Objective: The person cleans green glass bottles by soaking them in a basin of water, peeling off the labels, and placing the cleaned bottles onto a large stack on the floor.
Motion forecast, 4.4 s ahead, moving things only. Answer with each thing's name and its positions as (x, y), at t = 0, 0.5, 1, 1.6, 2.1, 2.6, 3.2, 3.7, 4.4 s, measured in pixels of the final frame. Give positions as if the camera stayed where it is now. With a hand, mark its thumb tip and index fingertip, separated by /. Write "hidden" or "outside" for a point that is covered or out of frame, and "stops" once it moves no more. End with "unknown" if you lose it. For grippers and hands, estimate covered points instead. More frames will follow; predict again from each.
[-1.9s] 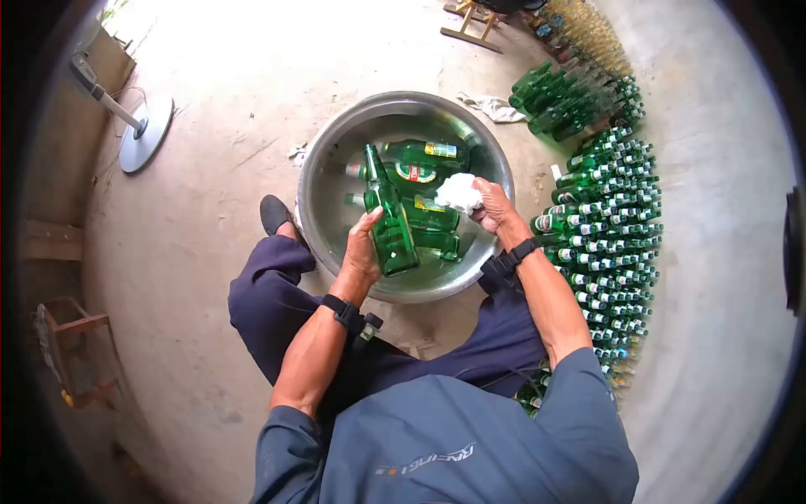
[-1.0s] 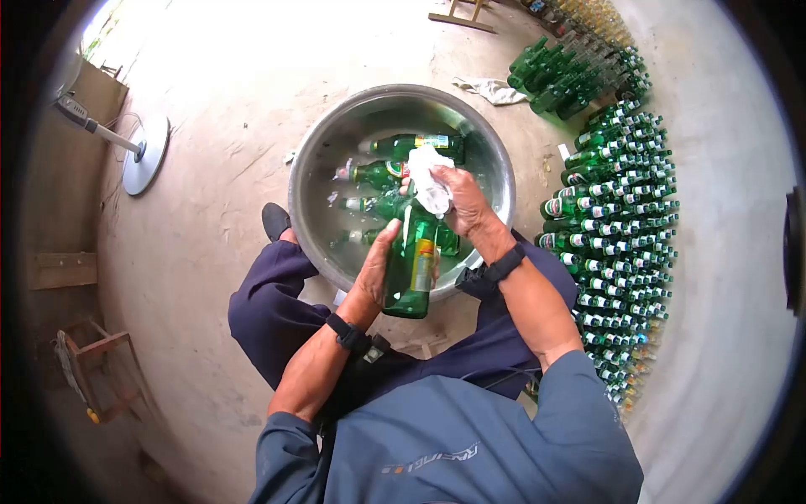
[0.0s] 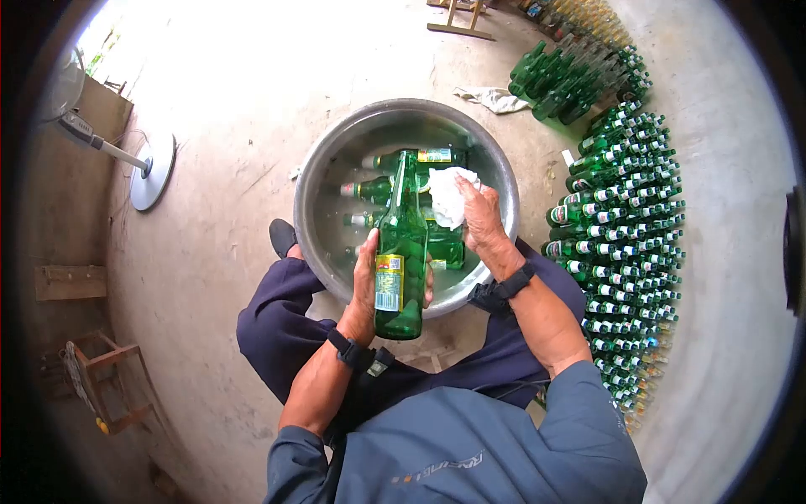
green glass bottle: (402, 252) (392, 238) (372, 226) (373, 229) (371, 231) (374, 233) (375, 235) stops
white cleaning cloth: (450, 194) (421, 214) (411, 218) stops
yellow paper bottle label: (389, 282) (402, 255) (391, 234) (396, 232) (394, 234) (393, 234) (394, 239) (395, 241) hidden
left hand: (369, 229)/(428, 254) (368, 218)/(401, 217) (364, 217)/(379, 209) (373, 224)/(375, 222) (374, 228)/(371, 228) (373, 230)/(374, 229) (377, 232)/(371, 232) (383, 235)/(369, 235) (386, 237)/(371, 237)
right hand: (455, 177)/(444, 176) (426, 197)/(419, 202) (391, 249)/(404, 214) (397, 239)/(400, 226) (393, 243)/(405, 244) (398, 238)/(402, 239) (398, 243)/(406, 246) stops

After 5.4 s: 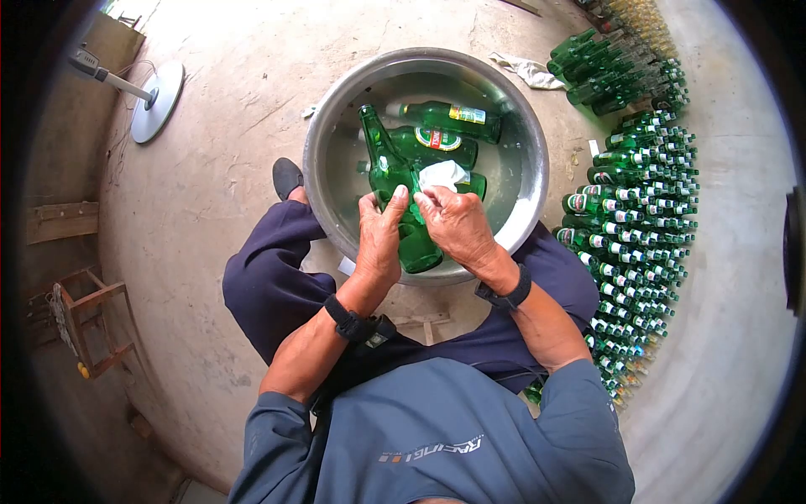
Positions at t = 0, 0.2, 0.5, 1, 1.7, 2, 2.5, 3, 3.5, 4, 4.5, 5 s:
green glass bottle: (399, 192) (397, 192) (399, 191) (396, 191) (399, 194) (382, 185) (381, 186) (385, 188) (387, 189) (394, 192) (386, 187) (387, 184)
yellow paper bottle label: hidden hidden (420, 201) (416, 198) (409, 193) stops
left hand: (401, 189)/(392, 190) (404, 190)/(387, 190) (403, 189)/(389, 190) (401, 188)/(387, 190) (410, 195)/(390, 192) (384, 177)/(374, 180) (384, 178)/(375, 180) (394, 183)/(375, 183) (395, 183)/(378, 184) (406, 191)/(385, 187) (390, 181)/(380, 182) (398, 181)/(376, 180)
right hand: (422, 198)/(429, 205) (416, 203)/(425, 209) (423, 197)/(430, 205) (417, 202)/(425, 206) (423, 195)/(432, 202) (415, 207)/(417, 201) (420, 208)/(424, 209) (417, 205)/(426, 211) (419, 200)/(428, 208) (418, 196)/(432, 203) (417, 193)/(423, 185) (419, 193)/(423, 188)

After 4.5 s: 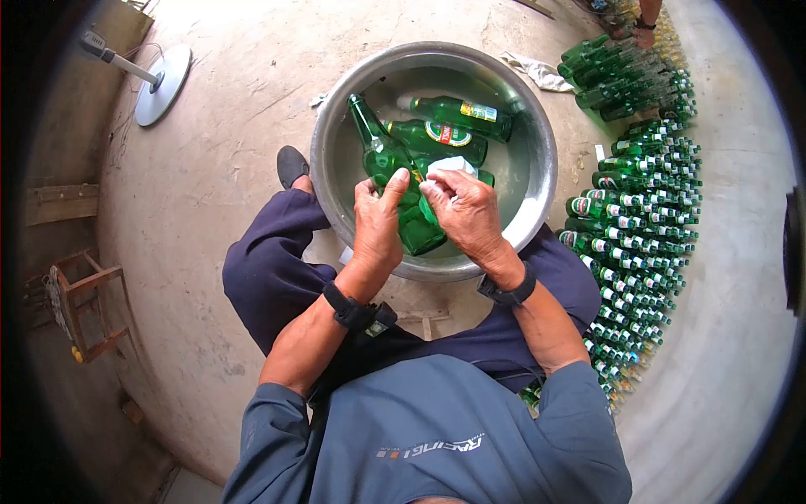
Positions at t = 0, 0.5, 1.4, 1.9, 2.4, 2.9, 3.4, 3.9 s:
yellow paper bottle label: (419, 183) (423, 184) (423, 184) (427, 185) (430, 187) (433, 189) (437, 194) (437, 185)
left hand: (401, 173)/(389, 174) (409, 173)/(386, 171) (404, 173)/(395, 172) (419, 182)/(396, 174) (419, 182)/(394, 176) (419, 182)/(397, 177) (421, 182)/(395, 176) (413, 179)/(396, 177)

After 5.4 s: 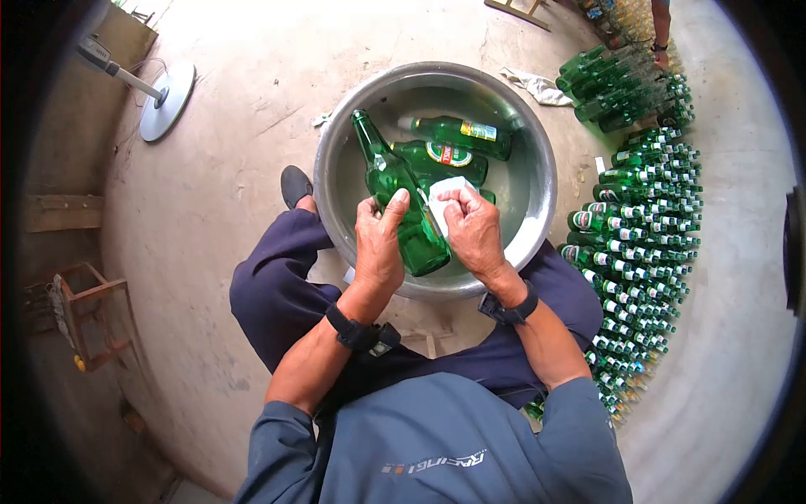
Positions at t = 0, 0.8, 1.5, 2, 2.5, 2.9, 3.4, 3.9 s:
yellow paper bottle label: (438, 209) (423, 213) stops
right hand: (451, 202)/(442, 200) (436, 235)/(437, 222) (434, 231)/(436, 225) (432, 231)/(437, 229) stops

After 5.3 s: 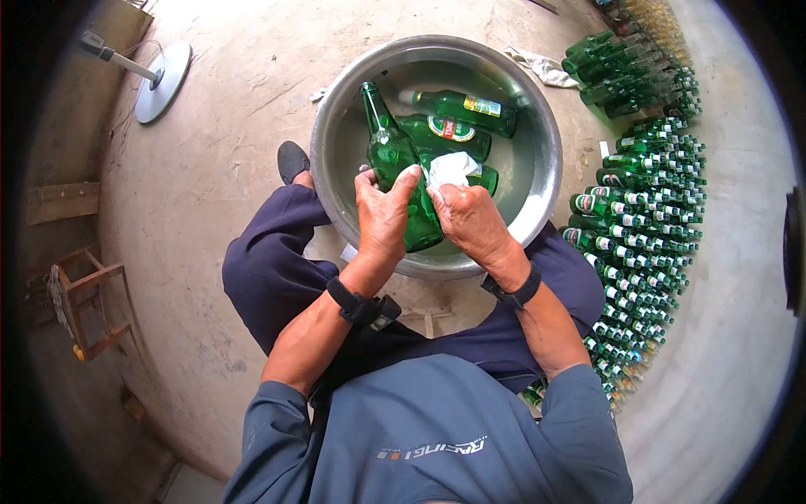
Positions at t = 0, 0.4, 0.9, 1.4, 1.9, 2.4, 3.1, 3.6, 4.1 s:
yellow paper bottle label: (428, 185) (432, 185) (424, 187) (431, 189) (429, 191) (438, 188) (440, 183) stops
left hand: (415, 169)/(388, 166) (412, 167)/(387, 165) (401, 161)/(382, 163) (404, 163)/(388, 164) (407, 162)/(396, 167) (414, 168)/(401, 173) (401, 160)/(403, 165) (409, 161)/(408, 163) (397, 158)/(406, 157)
right hand: (431, 195)/(443, 206) (434, 190)/(444, 202) (426, 200)/(432, 191) (436, 188)/(443, 193) (422, 186)/(434, 182) (436, 180)/(446, 187) (448, 169)/(443, 181) (434, 177)/(443, 184) (452, 167)/(452, 175)

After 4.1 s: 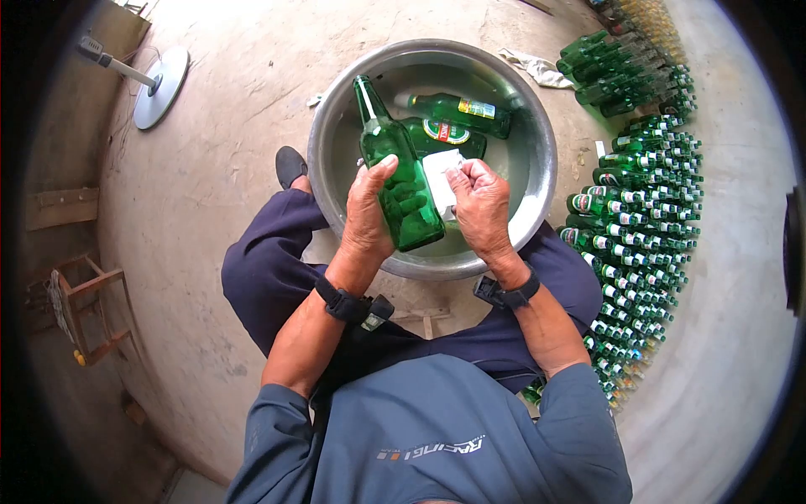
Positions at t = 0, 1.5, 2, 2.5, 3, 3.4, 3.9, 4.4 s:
green glass bottle: (395, 173) (357, 177) (332, 169) (333, 169) (327, 167) (344, 175) (318, 170) (355, 180)
white cleaning cloth: (453, 160) (453, 160) (453, 160) (453, 160) (453, 160) (453, 160) (440, 177) (486, 175)
yellow paper bottle label: (441, 184) (383, 69) (342, 60) (324, 64) (327, 63) (330, 62) hidden hidden
left hand: (392, 161)/(401, 160) (359, 195)/(365, 164) (329, 177)/(344, 160) (329, 176)/(348, 160) (322, 169)/(341, 159) (339, 174)/(358, 163) (292, 152)/(322, 146) (340, 159)/(362, 162)
right hand: (446, 169)/(446, 177) (379, 82)/(380, 84) (345, 72)/(346, 73) (335, 60)/(337, 64) (318, 70)/(326, 66) (344, 52)/(348, 51) (418, 206)/(428, 163) (505, 166)/(499, 159)

